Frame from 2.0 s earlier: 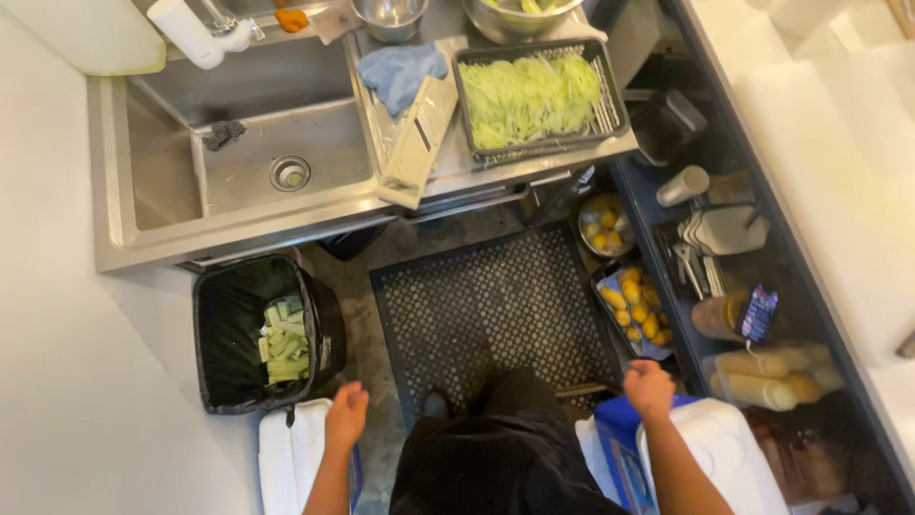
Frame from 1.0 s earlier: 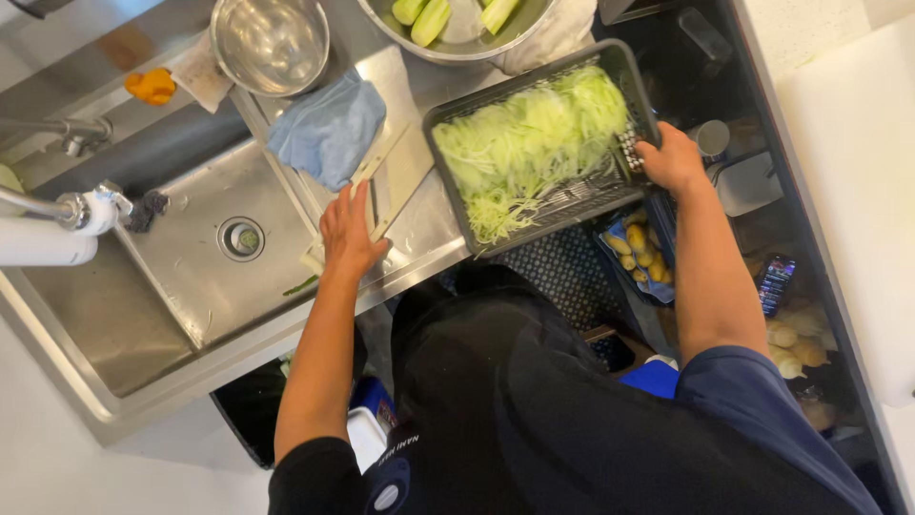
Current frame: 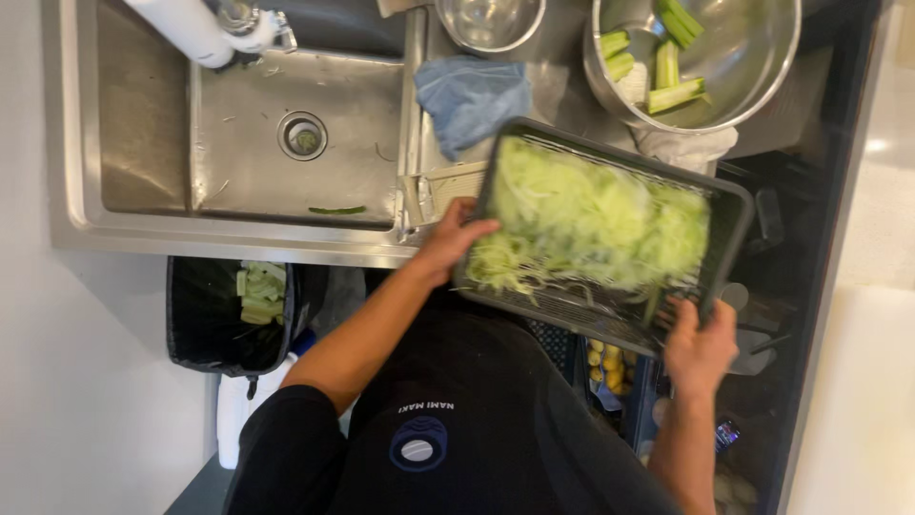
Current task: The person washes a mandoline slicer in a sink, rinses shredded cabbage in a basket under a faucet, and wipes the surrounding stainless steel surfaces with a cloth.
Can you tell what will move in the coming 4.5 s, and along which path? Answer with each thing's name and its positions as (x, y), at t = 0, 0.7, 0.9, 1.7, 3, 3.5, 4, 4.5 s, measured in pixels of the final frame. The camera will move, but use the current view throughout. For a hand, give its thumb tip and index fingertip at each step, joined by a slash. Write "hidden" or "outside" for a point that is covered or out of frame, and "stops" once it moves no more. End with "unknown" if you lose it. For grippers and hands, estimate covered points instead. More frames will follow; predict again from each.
black plastic basket of shredded greens: (600, 236) (265, 223) (272, 216) (283, 225) (245, 270) (244, 269) (296, 216) (344, 171)
cream mandoline slicer: (446, 190) (500, 196) (522, 206) (526, 228) stops
small steel bowl: (489, 17) (489, 17) (489, 17) (489, 17) (489, 17) (489, 17) (489, 17) outside
blue cloth: (472, 100) (472, 100) (472, 100) (472, 100) (472, 100) (472, 100) (511, 110) (541, 116)
stained beige sponge pad: (402, 6) (402, 6) (402, 6) (402, 6) outside outside stops
left hand: (496, 226)/(486, 203) (161, 294)/(158, 265) (164, 280)/(161, 253) (159, 259)/(156, 232) (129, 324)/(118, 311) (132, 315)/(125, 301) (186, 266)/(179, 241) (229, 216)/(229, 190)
right hand: (685, 301)/(700, 300) (425, 194)/(434, 173) (447, 201)/(455, 182) (395, 39)/(383, 7) outside outside (443, 132)/(448, 85) (512, 40)/(525, 50)

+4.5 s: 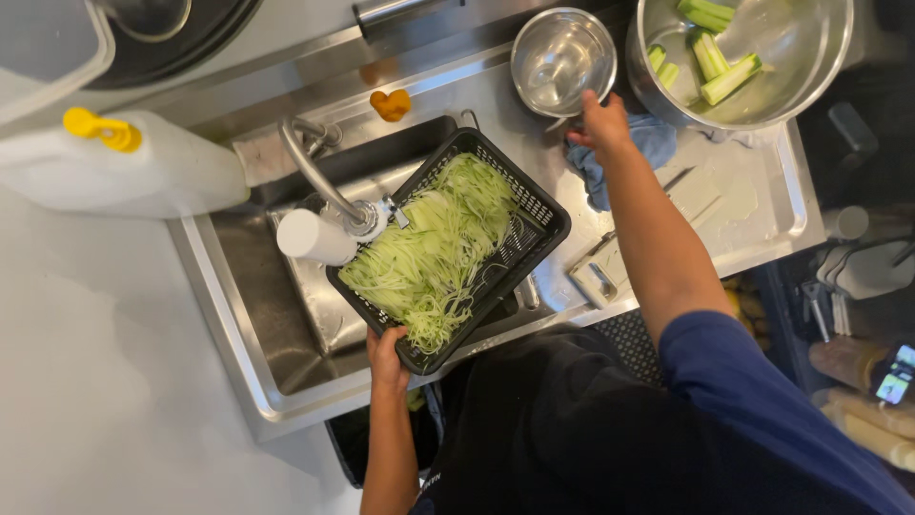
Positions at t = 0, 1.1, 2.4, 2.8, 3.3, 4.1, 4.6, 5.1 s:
black plastic basket of shredded greens: (448, 250) (491, 172) (462, 216) (414, 276) (406, 273) (420, 254) (444, 230) (449, 237)
small steel bowl: (563, 63) (772, 212) (754, 219) stops
chrome water filter selector lever: (396, 213) (396, 213) (396, 213) (384, 201) (395, 191) (383, 214) stops
left hand: (401, 330)/(389, 306) (422, 230)/(416, 205) (410, 293)/(398, 262) (384, 354)/(372, 329) (372, 353)/(358, 324) (379, 332)/(363, 298) (396, 308)/(378, 277) (288, 166)/(283, 159)
right hand: (588, 94)/(597, 96) (763, 248)/(749, 242) (489, 178)/(482, 141) (378, 226)/(348, 193) (408, 189)/(392, 175) (483, 179)/(494, 134) (515, 186)/(526, 179) (522, 190)/(533, 184)

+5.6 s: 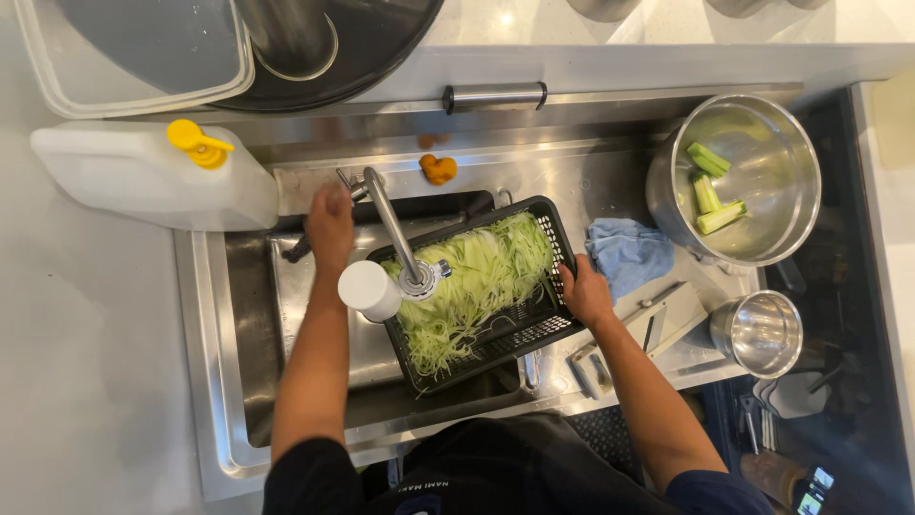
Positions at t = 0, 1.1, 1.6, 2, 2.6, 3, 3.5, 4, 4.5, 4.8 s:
black plastic basket of shredded greens: (479, 293) (505, 306) (507, 305) (500, 300) (431, 348) (425, 340) (445, 325) (403, 342) (426, 350) (462, 312)
left hand: (347, 194)/(340, 192) (424, 295)/(385, 282) (448, 279)/(441, 276) (429, 304)/(399, 299) (342, 362)/(349, 355) (356, 372)/(359, 365) (368, 365)/(375, 354) (333, 391)/(342, 379) (347, 385)/(354, 373) (379, 333)/(386, 324)
right hand: (561, 268)/(573, 264) (585, 285)/(596, 281) (585, 283)/(595, 278) (583, 281)/(595, 276) (515, 310)/(525, 304) (446, 285)/(437, 282) (421, 307)/(411, 302) (434, 281)/(424, 271) (489, 291)/(492, 280) (537, 277)/(539, 268)

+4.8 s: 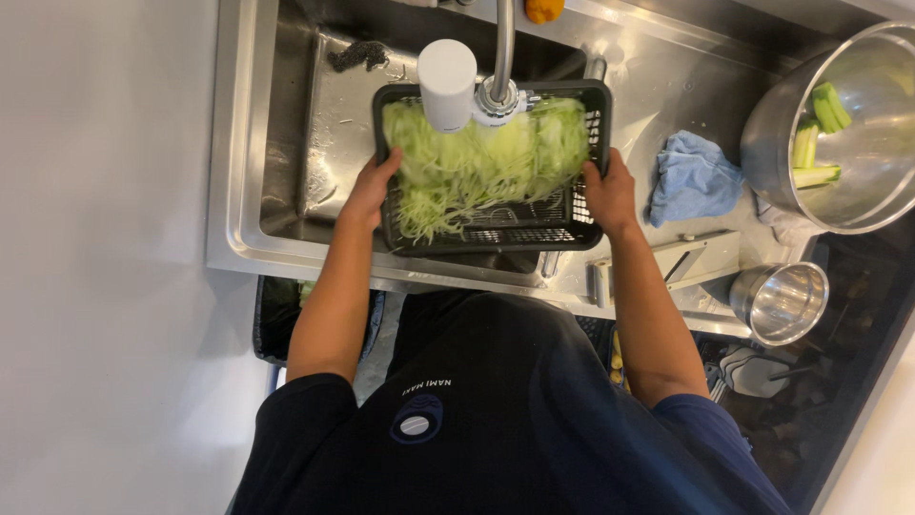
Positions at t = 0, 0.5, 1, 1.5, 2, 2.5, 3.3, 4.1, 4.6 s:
black plastic basket of shredded greens: (492, 167) (547, 140) (552, 140) (548, 141) (547, 142) (552, 141) (548, 143) (542, 148) (541, 150)
left hand: (397, 149)/(404, 147) (458, 109)/(445, 91) (486, 136)/(480, 129) (468, 168)/(477, 149) (473, 143)/(470, 136) (487, 164)/(479, 145) (464, 148)/(457, 145) (456, 145)/(449, 134) (452, 161)/(446, 156)
right hand: (587, 163)/(593, 157) (634, 169)/(640, 162) stops

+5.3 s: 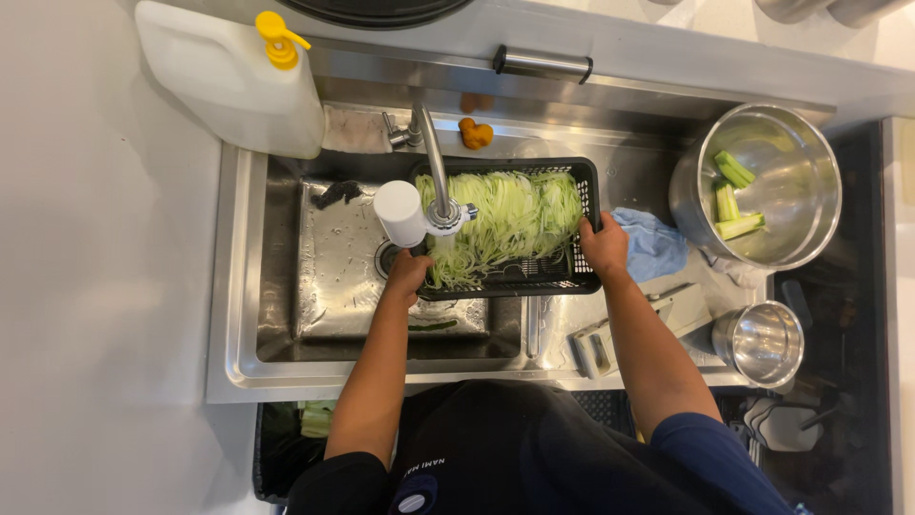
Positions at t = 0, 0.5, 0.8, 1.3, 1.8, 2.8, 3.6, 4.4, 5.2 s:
black plastic basket of shredded greens: (505, 227) (504, 224) (505, 225) (505, 227) (505, 226) (504, 225) (510, 237) (415, 270) (411, 274)
left hand: (432, 259)/(420, 243) (430, 256)/(421, 248) (430, 256)/(420, 246) (429, 259)/(422, 251) (432, 262)/(423, 249) (440, 233)/(432, 223) (437, 249)/(438, 236) (364, 318)/(359, 300) (366, 325)/(360, 310)
right hand: (582, 217)/(589, 218) (582, 216)/(589, 219) (583, 217)/(589, 220) (583, 219)/(590, 221) (582, 216)/(589, 220) (591, 222)/(600, 218) (588, 225)/(596, 224) (463, 215)/(459, 211) (471, 211)/(471, 204)

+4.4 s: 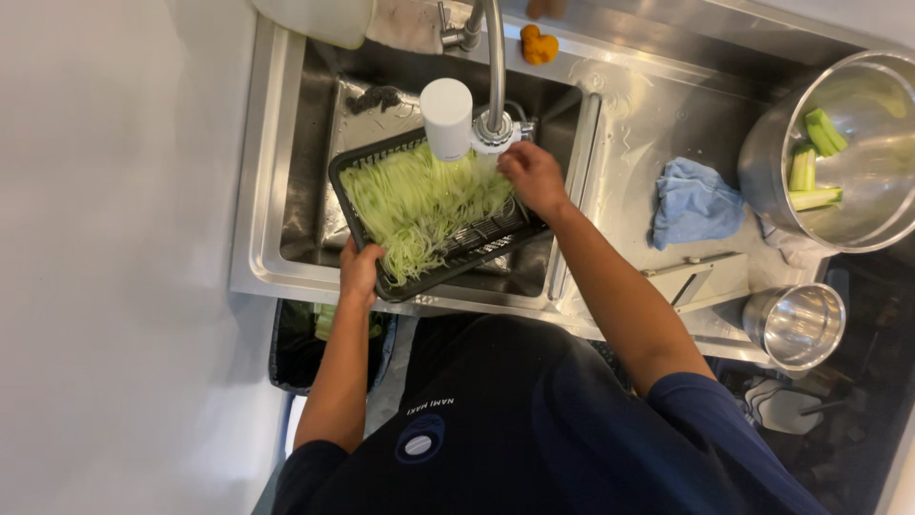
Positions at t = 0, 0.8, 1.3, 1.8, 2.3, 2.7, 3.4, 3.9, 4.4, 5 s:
blue cloth: (696, 203) (696, 203) (718, 189) (625, 14) (669, 120) (613, 228) (695, 126) (655, 198) (679, 222) (679, 222)
left hand: (379, 249)/(376, 229) (379, 257)/(375, 240) (376, 261)/(370, 239) (362, 253)/(353, 232) (366, 251)/(363, 230) (364, 251)/(360, 227) (362, 256)/(356, 233) (367, 247)/(365, 225) (374, 259)/(362, 233) (386, 265)/(378, 236)
right hand: (504, 159)/(500, 154) (513, 156)/(514, 149) (658, 181)/(704, 180) (595, 70)/(605, 43) (625, 171)/(629, 143) (579, 262)/(584, 238) (652, 149)/(668, 127) (638, 241)/(640, 219) (551, 179)/(547, 164) (475, 144)/(472, 134)

